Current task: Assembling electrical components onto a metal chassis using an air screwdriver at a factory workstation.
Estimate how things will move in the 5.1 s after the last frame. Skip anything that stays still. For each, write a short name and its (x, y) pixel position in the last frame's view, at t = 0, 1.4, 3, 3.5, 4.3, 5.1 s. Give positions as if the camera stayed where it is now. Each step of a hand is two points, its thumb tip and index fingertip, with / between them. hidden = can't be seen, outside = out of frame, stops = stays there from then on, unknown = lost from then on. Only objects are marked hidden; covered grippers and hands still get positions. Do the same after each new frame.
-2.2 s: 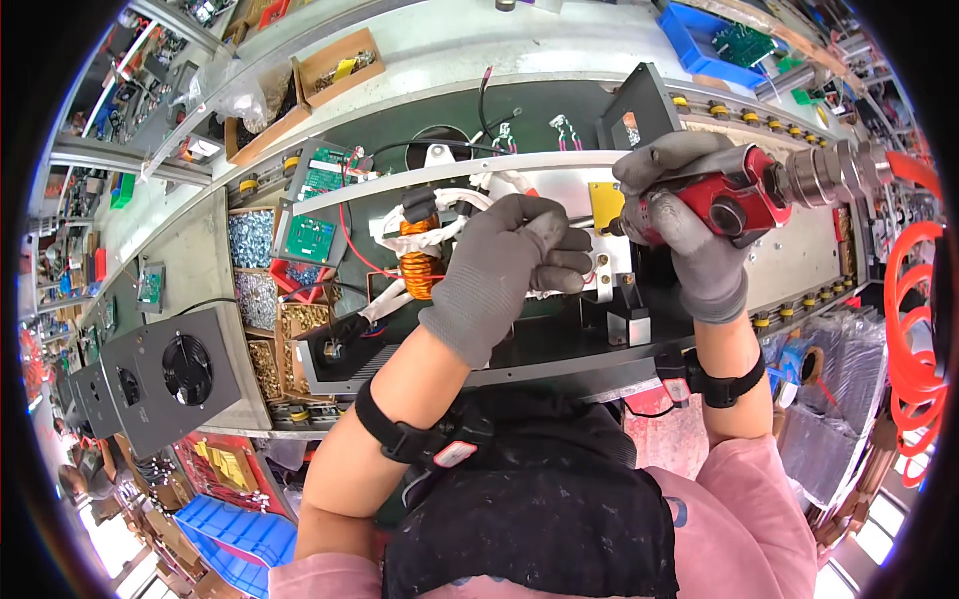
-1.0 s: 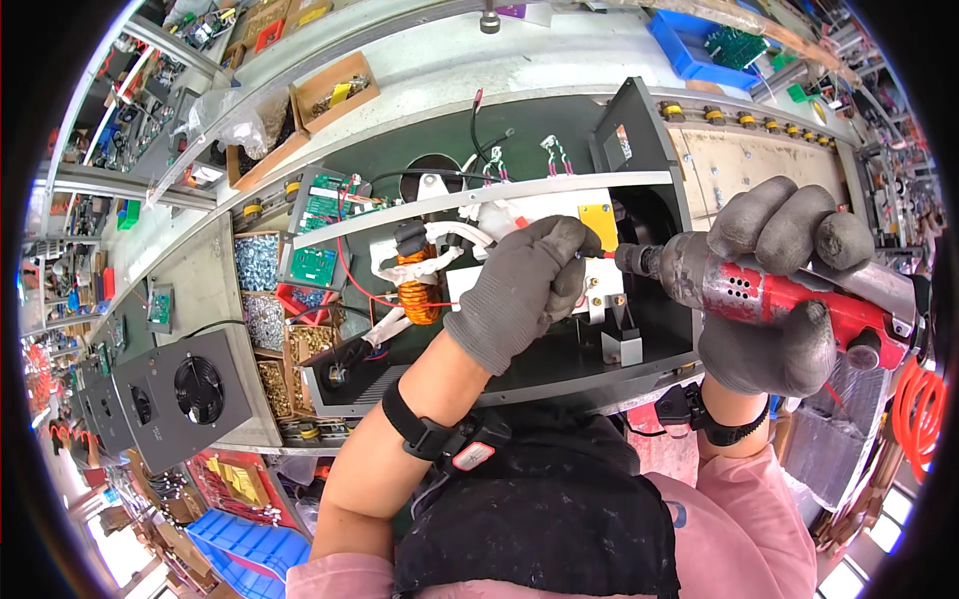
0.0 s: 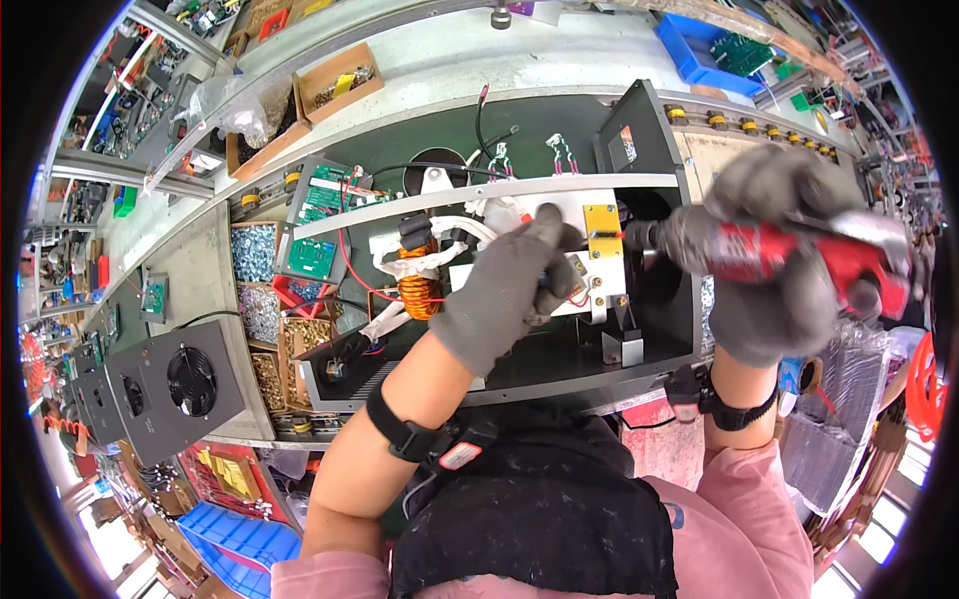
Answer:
red air screwdriver: (772, 252) (762, 236) (735, 219) (736, 266) (733, 218) (719, 183)
left hand: (572, 248)/(573, 254) (538, 253)/(553, 256) (584, 252)/(591, 300) (588, 256)/(590, 302) (588, 260)/(589, 310) (596, 269)/(594, 315)
right hand: (802, 271)/(808, 168) (748, 221)/(758, 149) (675, 218)/(688, 179) (680, 249)/(695, 221) (692, 223)/(698, 163) (682, 180)/(686, 123)

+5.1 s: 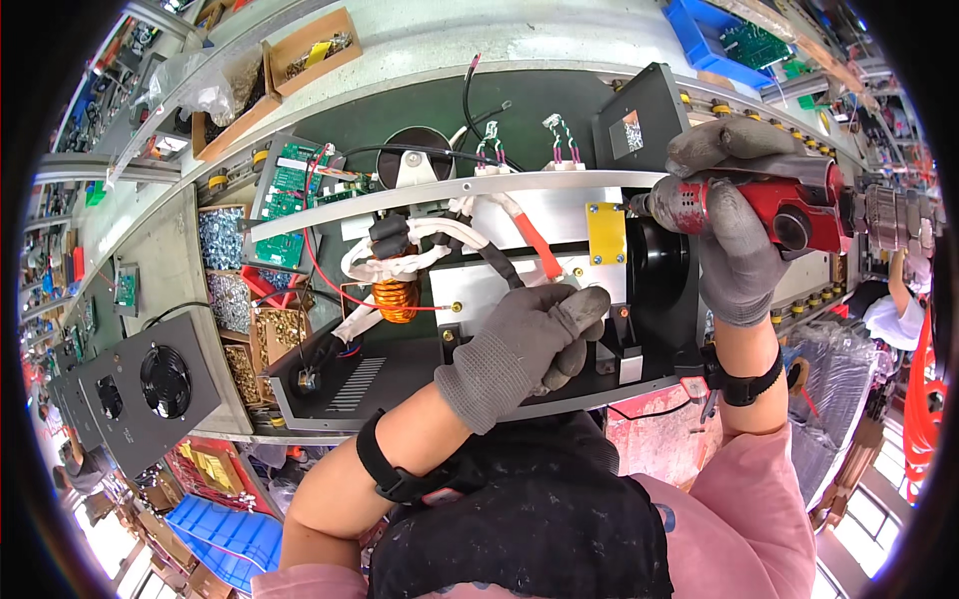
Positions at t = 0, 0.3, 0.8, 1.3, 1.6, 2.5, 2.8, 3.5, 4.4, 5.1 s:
red air screwdriver: (757, 210) (745, 189) (747, 183) (739, 257) (737, 267) (793, 312) (760, 458) (666, 404) (628, 428) (628, 428)
metal chassis with copper coil and wiring: (479, 285) (479, 285) (479, 285) (479, 285) (479, 285) (479, 285) (480, 279) (454, 300) (470, 277) (563, 259)
dark green pallet board: (517, 97) (517, 97) (517, 97) (517, 97) (517, 97) (517, 97) (517, 97) (517, 97) (498, 244) (543, 227)
green circuit board panel wired to chassis: (288, 205) (288, 205) (288, 205) (288, 205) (288, 205) (288, 205) (288, 205) (288, 205) (348, 179) (432, 166)
left hand: (599, 283)/(592, 330) (601, 285)/(593, 331) (602, 295)/(590, 335) (550, 305)/(551, 340) (531, 280)/(545, 325) (457, 231)/(466, 177) (515, 277)/(551, 238) (237, 248)/(255, 217) (288, 224)/(290, 210) (371, 215)/(373, 195)
right hand: (716, 200)/(726, 131) (690, 179)/(713, 135) (706, 170)/(719, 128) (713, 283)/(727, 203) (694, 286)/(715, 218) (815, 410)/(869, 318) (760, 486)/(791, 457) (641, 426)/(669, 419) (328, 398)/(315, 379) (457, 359)/(443, 340)

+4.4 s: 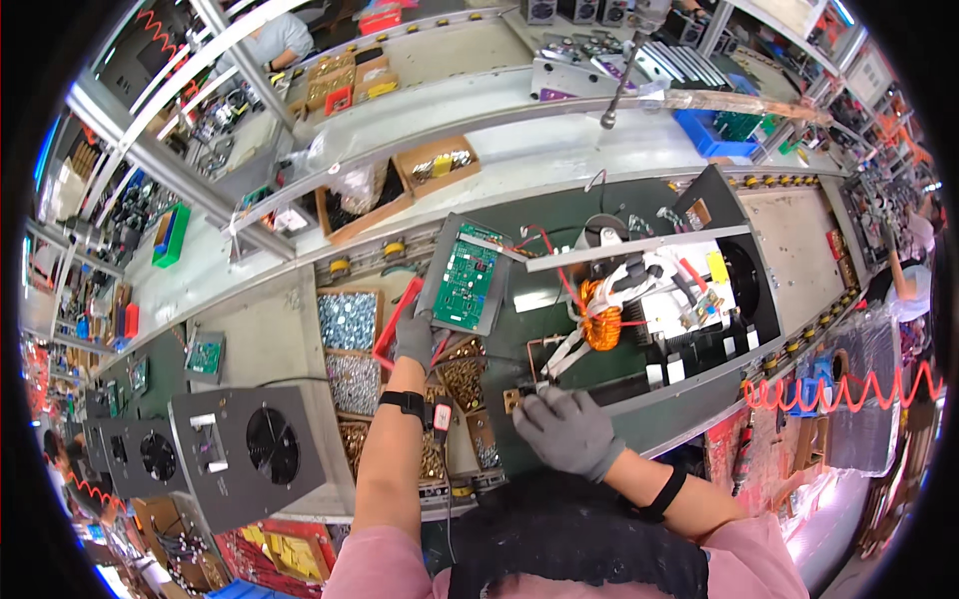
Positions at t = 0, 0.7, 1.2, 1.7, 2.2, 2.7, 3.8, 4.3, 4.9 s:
metal chassis with copper coil and wiring: (644, 307) (684, 294) (758, 267) (792, 254) (803, 258) (833, 252) hidden hidden hidden
dark green pallet board: (607, 322) (640, 299) (712, 273) (750, 262) (770, 257) (800, 252) hidden hidden hidden
gray metal chassis with fan panel: (247, 452) (247, 452) (247, 452) (247, 452) (247, 452) (247, 452) (242, 441) (241, 443) (233, 439)
gray pallet board: (262, 352) (262, 352) (262, 352) (262, 352) (262, 352) (262, 352) (268, 394) stops
green circuit board panel wired to chassis: (468, 280) (536, 269) (626, 246) (683, 236) (726, 217) (772, 209) hidden hidden hidden
green circuit board on gray panel: (204, 355) (204, 355) (204, 355) (204, 355) hidden hidden (191, 365) (196, 374) (204, 372)
left hand: (431, 309)/(425, 300) (503, 306)/(500, 290) (611, 272)/(606, 266) (676, 257)/(672, 254) (710, 245)/(710, 241) (595, 327)/(595, 319) (338, 478)/(321, 480) (339, 475)/(316, 474) (319, 477)/(301, 474)
right hand: (534, 427)/(523, 411) (625, 387)/(621, 367) (734, 335)/(743, 309) (787, 301)/(793, 284) (815, 310)/(817, 299) (826, 274)/(832, 256) (350, 368)/(352, 369) (336, 376)/(335, 363) (330, 375)/(323, 371)

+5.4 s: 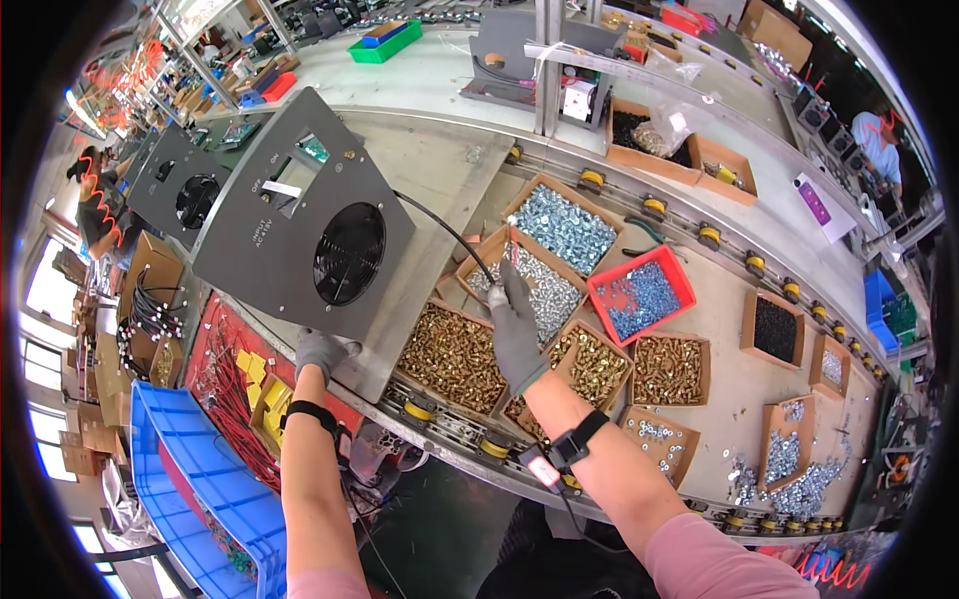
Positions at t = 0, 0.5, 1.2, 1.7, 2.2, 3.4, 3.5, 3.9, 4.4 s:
gray metal chassis with fan panel: (307, 225) (378, 273) (633, 380) (741, 428) (769, 423) (769, 473) stops
gray pallet board: (390, 225) (394, 254) (669, 330) (782, 403) (796, 418) (774, 400) stops
green circuit board on gray panel: (312, 148) (344, 159) (595, 211) (780, 326) (814, 341) (750, 301) stops
red sleeved cable lead: hidden hidden hidden hidden hidden (787, 511) (785, 509) (822, 487) (858, 468)
left hand: (357, 353)/(334, 326) (434, 388)/(396, 366) (616, 487)/(619, 473) (685, 546)/(717, 498) (717, 546)/(743, 505) (656, 464)/(664, 447) (648, 462)/(655, 446) (597, 461)/(601, 446) (389, 319)/(386, 309)
right hand: (496, 292)/(503, 267) (689, 237)/(682, 218) (875, 523)/(891, 490) unknown

